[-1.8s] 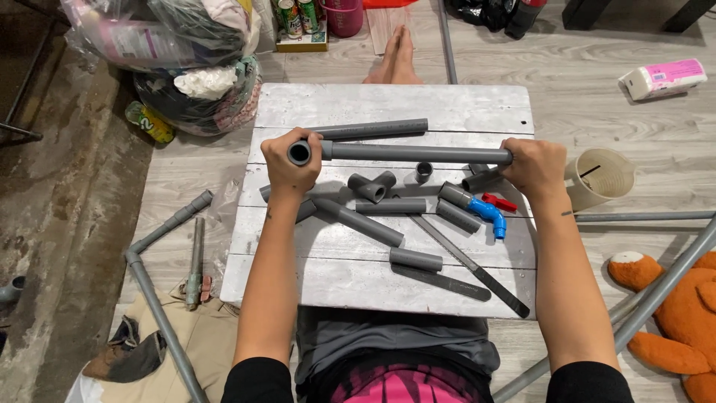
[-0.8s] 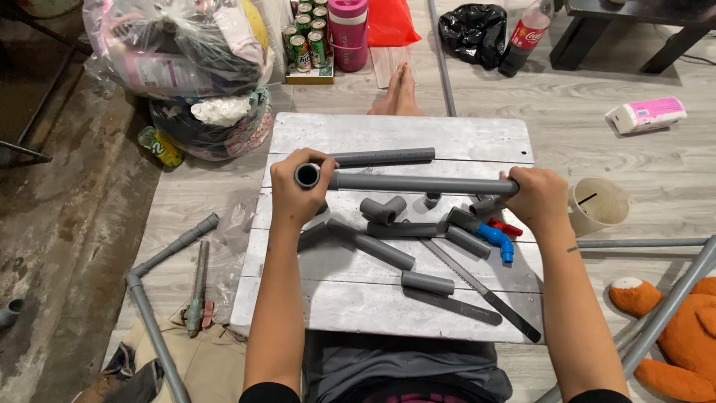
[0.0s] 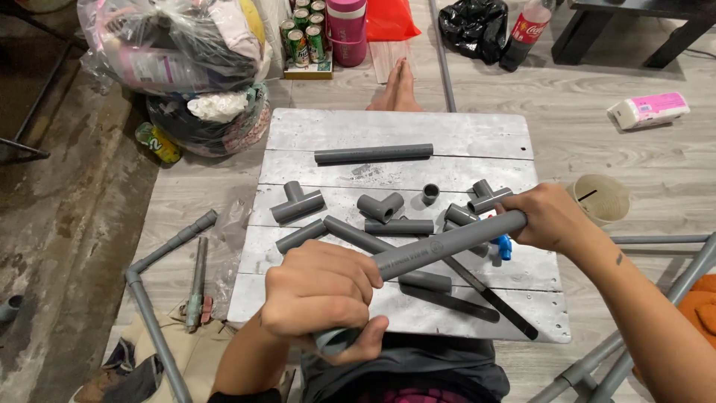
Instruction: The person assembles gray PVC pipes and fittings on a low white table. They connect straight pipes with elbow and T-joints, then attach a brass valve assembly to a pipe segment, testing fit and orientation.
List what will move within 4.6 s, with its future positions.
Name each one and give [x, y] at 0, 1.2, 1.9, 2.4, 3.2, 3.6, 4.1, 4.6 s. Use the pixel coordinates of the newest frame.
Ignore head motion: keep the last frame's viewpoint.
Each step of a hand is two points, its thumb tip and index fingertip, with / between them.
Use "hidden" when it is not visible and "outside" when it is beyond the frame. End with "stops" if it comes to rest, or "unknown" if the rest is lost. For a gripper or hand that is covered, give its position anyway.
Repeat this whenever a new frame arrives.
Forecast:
medium-length gray PVC pipe: [442, 245] [404, 270] [400, 276] [379, 239] [374, 214] [412, 174] [386, 180] [367, 177]
gray PVC elbow fitting: [335, 338] [273, 342] [273, 358] [250, 252] [226, 203] [219, 200] [335, 243] [344, 270]
left hand: [389, 317]/[360, 325] [300, 392]/[299, 352] [301, 378]/[298, 370] [208, 252]/[274, 251] [181, 198]/[229, 194] [178, 181]/[210, 176] [348, 238]/[344, 228] [361, 271]/[355, 252]
right hand: [504, 218]/[505, 218] [475, 272]/[486, 275] [468, 275]/[466, 275] [455, 251]/[449, 242] [463, 238]/[470, 238] [494, 167]/[513, 180] [458, 187]/[456, 166] [435, 183]/[432, 166]

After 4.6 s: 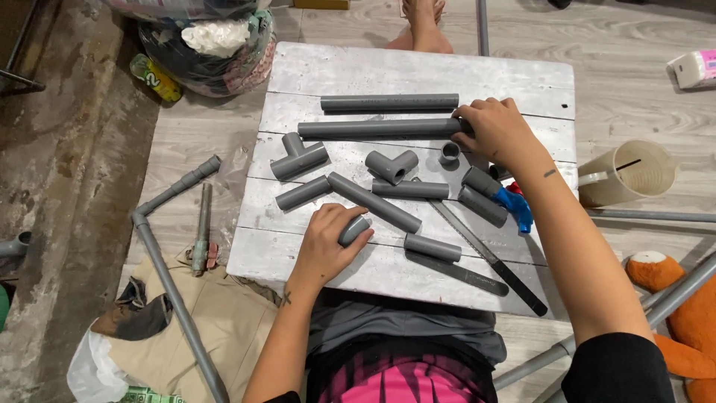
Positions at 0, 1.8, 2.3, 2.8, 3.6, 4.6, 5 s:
medium-length gray PVC pipe: [385, 128] [411, 128] stops
gray PVC elbow fitting: [354, 229] [359, 220] [362, 220] [362, 219] [364, 169] [358, 168] [358, 168]
left hand: [372, 232]/[367, 211] [370, 223]/[367, 199] [373, 224]/[369, 199] [373, 222]/[369, 197] [365, 169]/[369, 137] [258, 212]/[243, 192] [257, 210]/[244, 188]

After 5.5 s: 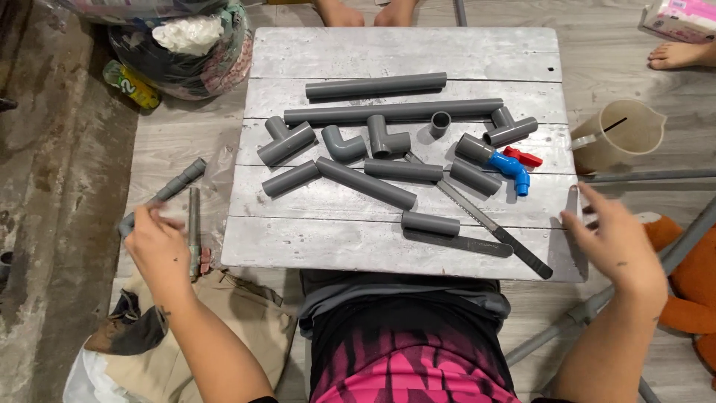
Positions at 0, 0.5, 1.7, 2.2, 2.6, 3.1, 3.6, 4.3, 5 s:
medium-length gray PVC pipe: [393, 111] [393, 111] [492, 207] [483, 229] [481, 234] [468, 235] [435, 229] [390, 239] [357, 252]
gray PVC T-joint: [285, 142] [285, 142] [311, 202] [316, 230] [315, 235] [310, 245] [280, 227] [229, 218] [207, 231]
left hand: [159, 209]/[170, 212] [222, 185]/[235, 146] [317, 218]/[304, 177] [321, 252]/[315, 213] [320, 258]/[312, 214] [311, 266]/[310, 223] [285, 228]/[277, 193] [248, 223]/[228, 188] [216, 222]/[200, 198]
right hand: [563, 217]/[581, 183] [479, 125]/[476, 100] [589, 215]/[585, 188] [573, 238]/[570, 215] [573, 234]/[570, 219] [577, 234]/[570, 225] [546, 237]/[542, 226] [488, 262]/[479, 238] [449, 279]/[432, 249]

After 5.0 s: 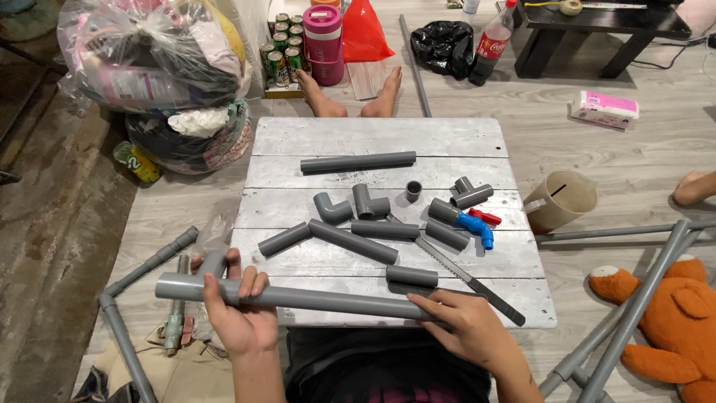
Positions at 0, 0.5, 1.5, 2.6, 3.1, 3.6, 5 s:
medium-length gray PVC pipe: [341, 302] [318, 324] [313, 332] [433, 234] [433, 226] [445, 239] [445, 239]
gray PVC T-joint: [202, 285] [163, 301] [152, 306] [202, 292] [312, 270] [309, 268] [305, 266]
long gray PVC pipe: [635, 309] [635, 309] [635, 309] [635, 309] [635, 309] [635, 309] [681, 279]
left hand: [212, 276]/[198, 255] [193, 292]/[176, 281] [178, 296]/[151, 283] [234, 291]/[191, 265] [320, 286]/[308, 244] [316, 285]/[299, 242] [314, 279]/[291, 243]
right hand: [427, 324]/[408, 295] [404, 352]/[387, 323] [407, 362]/[382, 325] [484, 307]/[478, 267] [483, 283]/[483, 255] [615, 313]/[640, 309] [658, 295]/[686, 282]

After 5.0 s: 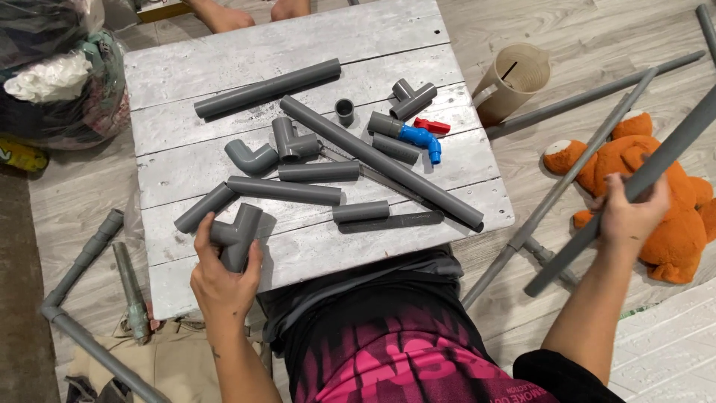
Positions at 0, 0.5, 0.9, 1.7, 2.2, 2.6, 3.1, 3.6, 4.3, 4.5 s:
gray PVC T-joint: [238, 235] [247, 222] [267, 231] stops
long gray PVC pipe: [647, 176] [551, 105] [142, 177] outside [98, 89] [101, 43] [198, 119] [252, 135] [248, 135] [258, 135]
T-shaped gray pipe assembly: [522, 238] [522, 238] [522, 238] [522, 238] [537, 257] [563, 238] [528, 246] [501, 264] [503, 254] [503, 254]
left hand: [254, 245]/[212, 214] [257, 244]/[210, 210] [303, 279]/[248, 213] outside [106, 108]/[80, 64] [127, 132]/[94, 96] [196, 133]/[191, 96] [251, 142]/[265, 112] [235, 163]/[223, 134] [169, 189]/[154, 163]
right hand: [614, 177]/[641, 158] [526, 227]/[541, 186] [408, 291]/[393, 251] [563, 254]/[571, 245] [527, 263]/[533, 249] [545, 244]/[559, 235] [531, 251]/[537, 240] [514, 267]/[518, 257] [550, 211]/[554, 203] [554, 204]/[556, 198]

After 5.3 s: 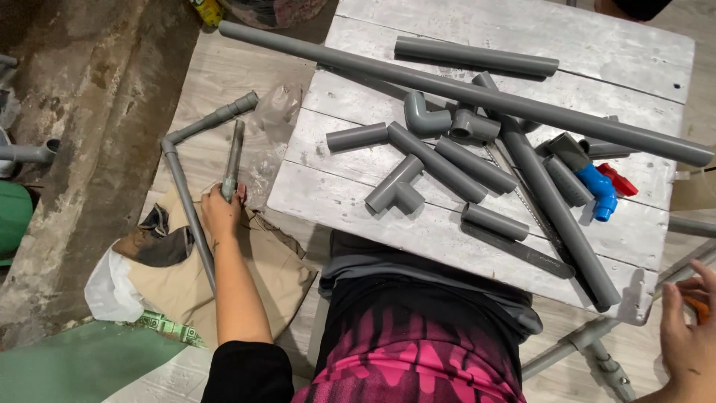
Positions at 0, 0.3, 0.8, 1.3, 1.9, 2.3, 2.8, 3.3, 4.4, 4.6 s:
pipe segment with red-handled valve: [233, 166] [236, 175] [236, 175] [236, 175] [245, 171] [175, 140] [342, 110] [552, 192] [512, 178] [499, 163]
L-shaped gray pipe assembly: [181, 182] [181, 182] [188, 187] [201, 186] [253, 213] stops
left hand: [235, 196]/[220, 186] [225, 197]/[220, 196] [202, 219]/[189, 214] [233, 198]/[217, 194] [246, 189]/[237, 198] [199, 175]/[202, 167] [371, 196]/[350, 147] [505, 245]/[517, 202] [495, 201]/[513, 201] [501, 209]/[509, 196]
right hand: [671, 289]/[698, 263] [650, 284]/[668, 262] [643, 286]/[656, 267] [641, 287]/[652, 268] [643, 288]/[655, 267] [645, 286]/[654, 267] [580, 272]/[584, 261] [496, 246]/[506, 225] [530, 270]/[545, 205] [519, 275]/[544, 210]

